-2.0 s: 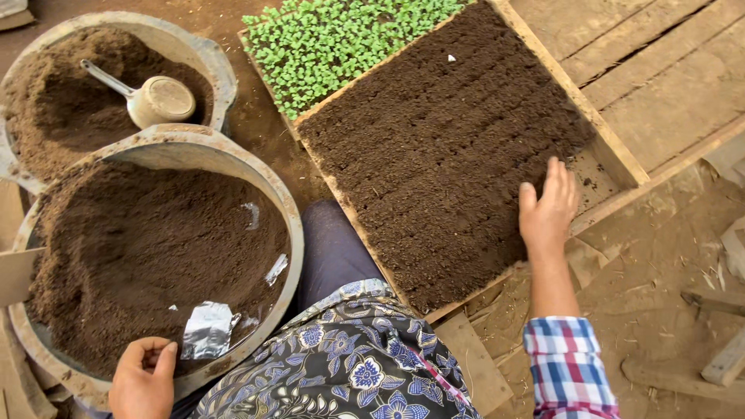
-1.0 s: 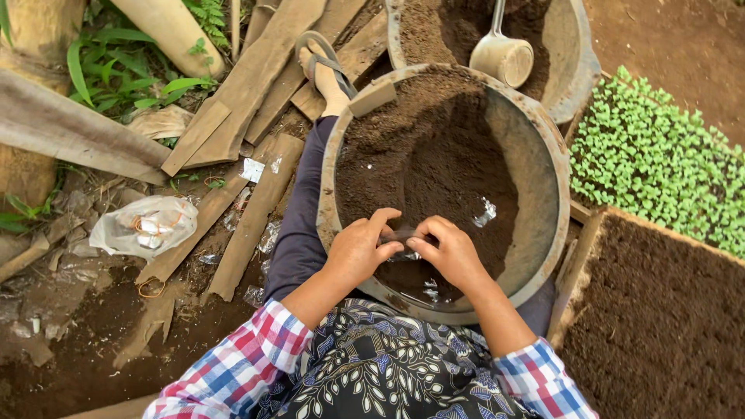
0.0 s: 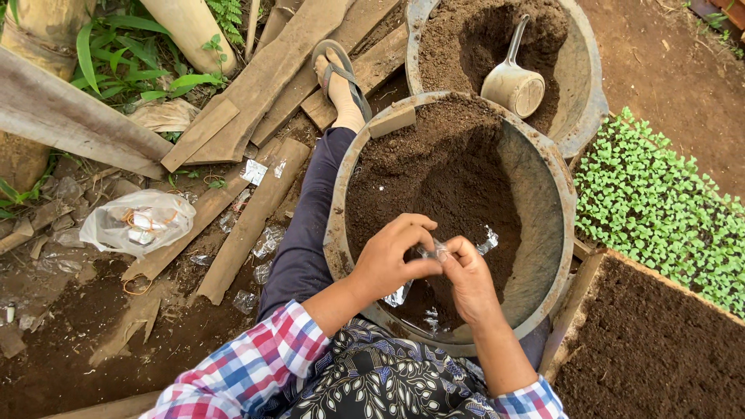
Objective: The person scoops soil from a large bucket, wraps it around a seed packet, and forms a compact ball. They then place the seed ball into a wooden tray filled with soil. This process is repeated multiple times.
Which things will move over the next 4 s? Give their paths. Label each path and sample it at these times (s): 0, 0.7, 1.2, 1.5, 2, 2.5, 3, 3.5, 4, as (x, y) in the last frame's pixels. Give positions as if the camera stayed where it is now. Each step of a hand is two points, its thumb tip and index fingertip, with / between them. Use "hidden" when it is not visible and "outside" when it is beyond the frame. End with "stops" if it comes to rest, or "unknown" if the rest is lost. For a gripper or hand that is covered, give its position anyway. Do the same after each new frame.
small clear plastic seedling bag: (433, 250) (413, 214) (428, 233) (436, 244) (408, 229) (403, 220) (432, 232) (579, 312) outside
left hand: (442, 267)/(430, 249) (400, 209)/(402, 206) (436, 253)/(435, 246) (452, 252)/(441, 250) (388, 211)/(407, 205) (366, 195)/(403, 201) (387, 205)/(436, 209) (516, 277)/(528, 264) (386, 281)/(412, 250)
right hand: (440, 252)/(444, 255) (452, 182)/(451, 177) (484, 188)/(462, 188) (455, 263)/(456, 239) (436, 246)/(452, 205) (425, 229)/(422, 203) (451, 231)/(453, 216) (584, 326)/(602, 302) outside

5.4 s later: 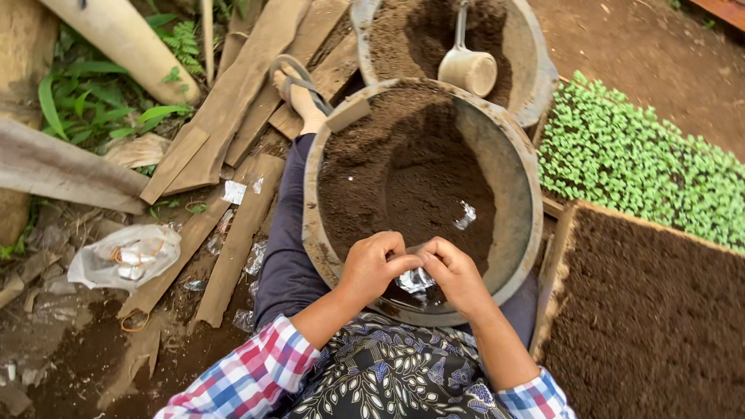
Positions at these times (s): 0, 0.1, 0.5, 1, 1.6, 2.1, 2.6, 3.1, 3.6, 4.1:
small clear plastic seedling bag: (413, 275) (410, 270) (390, 233) (392, 214) (367, 181) (385, 199) (403, 217) (364, 213) (362, 203) (392, 212)
left hand: (421, 254)/(399, 263) (418, 249)/(395, 259) (392, 226)/(387, 227) (397, 236)/(384, 198) (355, 185)/(357, 184) (393, 225)/(394, 215) (418, 217)/(409, 221) (342, 198)/(361, 195) (330, 187)/(368, 186) (347, 195)/(393, 189)
right hand: (424, 254)/(420, 261) (424, 248)/(420, 255) (405, 229)/(403, 237) (407, 228)/(410, 227) (415, 181)/(419, 168) (440, 155)/(417, 157) (420, 246)/(420, 222) (406, 216)/(415, 184) (386, 202)/(378, 181) (413, 205)/(409, 198)

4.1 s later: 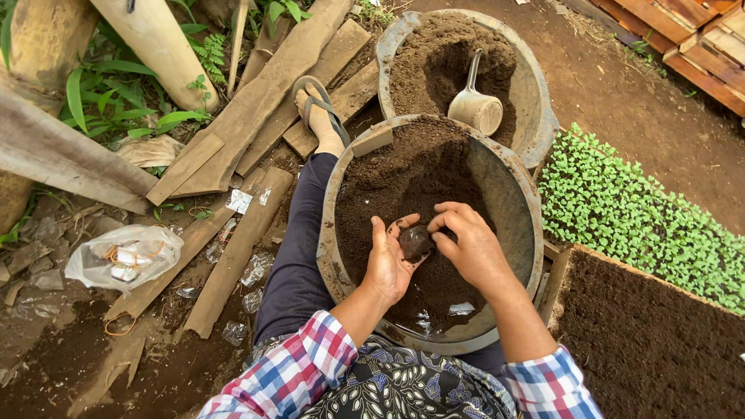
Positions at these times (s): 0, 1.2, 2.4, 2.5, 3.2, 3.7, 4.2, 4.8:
small clear plastic seedling bag: (414, 242) (416, 243) outside outside hidden hidden hidden hidden
small clear plastic seedling bag: (469, 248) (469, 248) (469, 248) (469, 248) (469, 248) (458, 234) (412, 244) (415, 258)
left hand: (370, 220)/(413, 219) (370, 218)/(418, 219) (471, 271)/(472, 272) (466, 271)/(470, 273) (406, 253)/(414, 250) (378, 252)/(390, 247) (406, 248)/(401, 227) (408, 261)/(408, 247)
right hand: (435, 237)/(432, 231) (434, 239)/(435, 220) outside outside (657, 383)/(686, 367) (447, 257)/(456, 243) (425, 252)/(422, 251) (427, 255)/(423, 257)

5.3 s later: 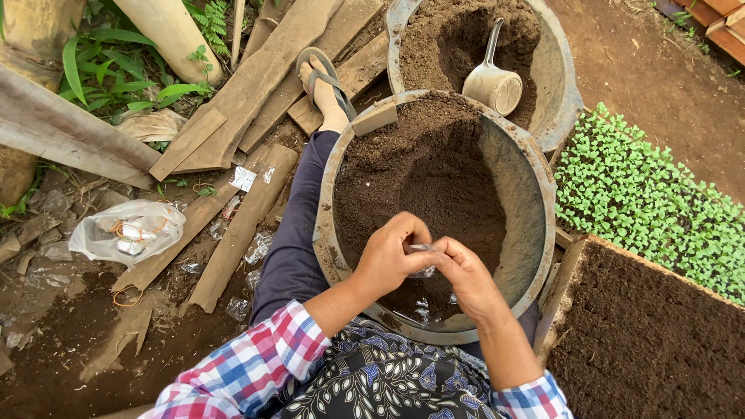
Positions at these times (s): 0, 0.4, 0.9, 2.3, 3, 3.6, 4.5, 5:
small clear plastic seedling bag: (420, 256) (418, 237) (392, 218) (396, 220) (396, 215) (435, 231) outside outside
left hand: (444, 260)/(428, 245) (412, 219)/(413, 230) (379, 210)/(390, 207) (375, 200)/(393, 199) (364, 194)/(398, 198) (396, 207)/(433, 201) (462, 286)/(456, 283) (469, 299)/(466, 291)
right hand: (432, 253)/(429, 261) (430, 241)/(430, 234) (436, 190)/(423, 186) (422, 231)/(436, 195) (421, 216)/(415, 195) (432, 238)/(436, 213) outside outside

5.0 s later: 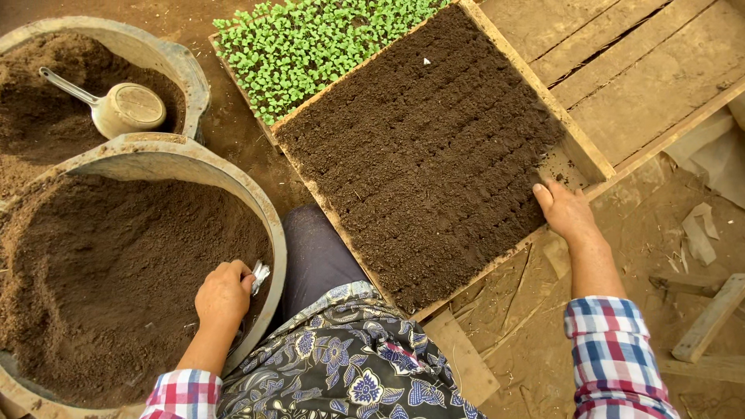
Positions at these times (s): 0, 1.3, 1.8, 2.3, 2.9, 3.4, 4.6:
small clear plastic seedling bag: (258, 276) (103, 383) (63, 380) (38, 374) (4, 358) hidden (27, 361)
left hand: (253, 280)/(246, 278) (101, 370)/(101, 370) (45, 382)/(51, 374) (41, 380)/(11, 375) (4, 368)/(10, 362) (107, 325)/(105, 315) outside/(18, 344)
right hand: (536, 186)/(544, 182) (138, 353)/(129, 346) (81, 359)/(85, 359) (76, 341)/(84, 344) (137, 262)/(144, 248) (36, 244)/(22, 257) (142, 285)/(128, 251)

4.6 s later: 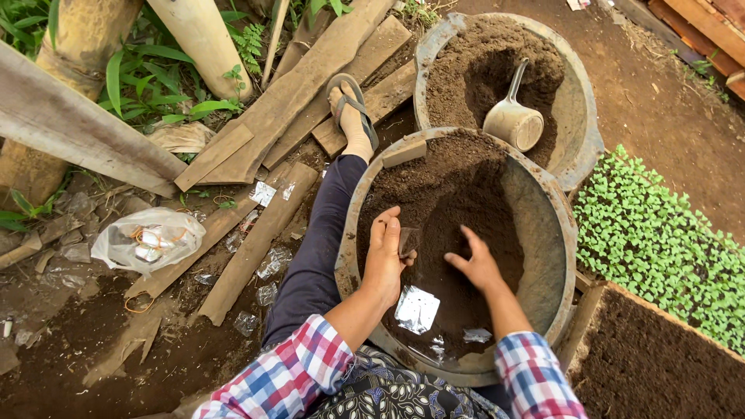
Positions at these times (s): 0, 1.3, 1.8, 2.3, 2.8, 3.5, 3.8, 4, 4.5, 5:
small clear plastic seedling bag: (407, 241) (494, 272) outside outside hidden hidden hidden hidden hidden hidden
small clear plastic seedling bag: (417, 310) (417, 310) (417, 310) (394, 295) (402, 283) (426, 297) (431, 276) (427, 273) (402, 241) (430, 257)
left hand: (393, 221)/(403, 216) (458, 242)/(491, 238) (420, 319)/(438, 291) (388, 286)/(389, 278) (395, 288)/(398, 276) (430, 290)/(425, 287) (451, 297)/(437, 264) (441, 290)/(426, 270) (395, 232)/(397, 229) (433, 268)/(432, 257)
right hand: (443, 251)/(459, 222) (484, 282)/(494, 255) outside outside outside (437, 294)/(432, 280) (446, 280)/(439, 289) (445, 274)/(437, 283) (468, 225)/(475, 217) (487, 209)/(466, 202)

